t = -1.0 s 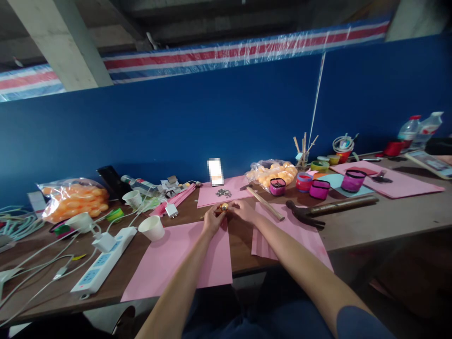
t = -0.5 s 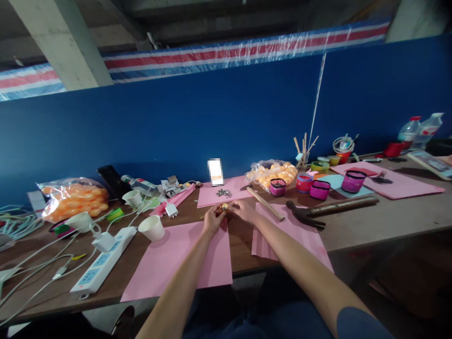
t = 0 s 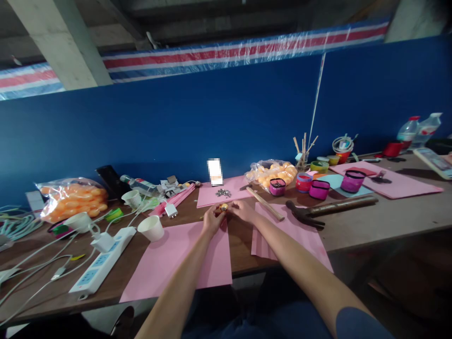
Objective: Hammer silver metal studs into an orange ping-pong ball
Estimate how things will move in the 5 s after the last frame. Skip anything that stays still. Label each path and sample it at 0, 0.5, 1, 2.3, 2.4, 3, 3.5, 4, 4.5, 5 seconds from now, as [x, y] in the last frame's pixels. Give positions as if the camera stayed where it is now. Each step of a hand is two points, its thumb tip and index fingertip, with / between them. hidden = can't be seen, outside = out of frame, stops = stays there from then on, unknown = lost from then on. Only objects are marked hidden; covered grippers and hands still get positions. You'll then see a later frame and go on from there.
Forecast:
right hand: [227, 208]/[228, 210] [227, 208]/[227, 206] [226, 209]/[223, 205] [238, 198]/[234, 196] [242, 199]/[239, 198] [236, 208]/[235, 209] [234, 206]/[233, 205] stops

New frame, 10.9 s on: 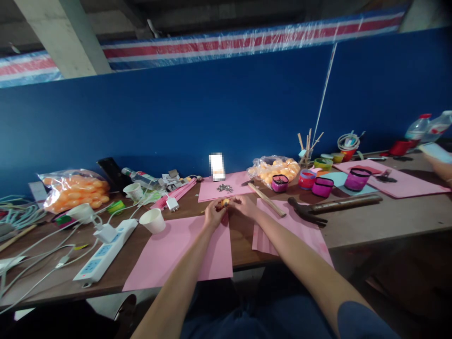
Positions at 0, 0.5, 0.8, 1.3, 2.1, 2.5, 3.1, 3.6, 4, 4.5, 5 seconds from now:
small hammer with light wooden handle: [265, 198] [265, 198] [265, 198] [265, 198] [265, 198] [265, 198] [265, 198] [265, 198] [265, 198] [265, 198] [254, 202]
right hand: [229, 203]/[228, 204] [229, 203]/[228, 204] [229, 203]/[228, 204] [228, 204]/[228, 205] [229, 205]/[230, 204] [229, 206]/[230, 205] [229, 206]/[230, 203] [229, 205]/[230, 202] [229, 193]/[229, 196] [238, 180]/[237, 182] unknown

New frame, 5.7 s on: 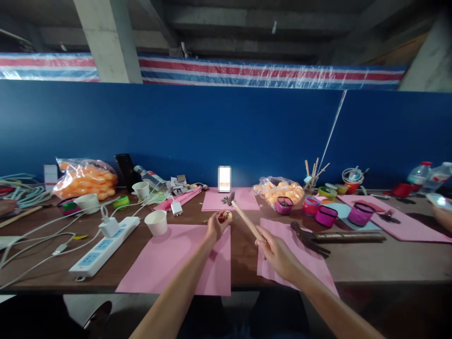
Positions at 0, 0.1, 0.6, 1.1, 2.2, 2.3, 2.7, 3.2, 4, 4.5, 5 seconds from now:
right hand: [260, 240]/[253, 228] [259, 242]/[252, 230] [255, 237]/[246, 229] [251, 232]/[244, 230] [250, 237]/[241, 229] [250, 237]/[242, 229] [251, 239]/[242, 229] [250, 238]/[241, 228] [250, 239]/[242, 234] [251, 236]/[243, 227] [251, 238]/[243, 231]

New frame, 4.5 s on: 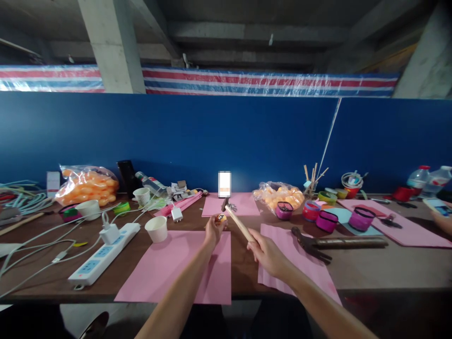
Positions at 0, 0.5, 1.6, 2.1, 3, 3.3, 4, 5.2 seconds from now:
right hand: [252, 242]/[243, 233] [252, 244]/[243, 237] [252, 246]/[243, 235] [253, 244]/[245, 230] [250, 248]/[244, 236] [252, 244]/[245, 232] [254, 248]/[245, 237] [254, 251]/[245, 238]

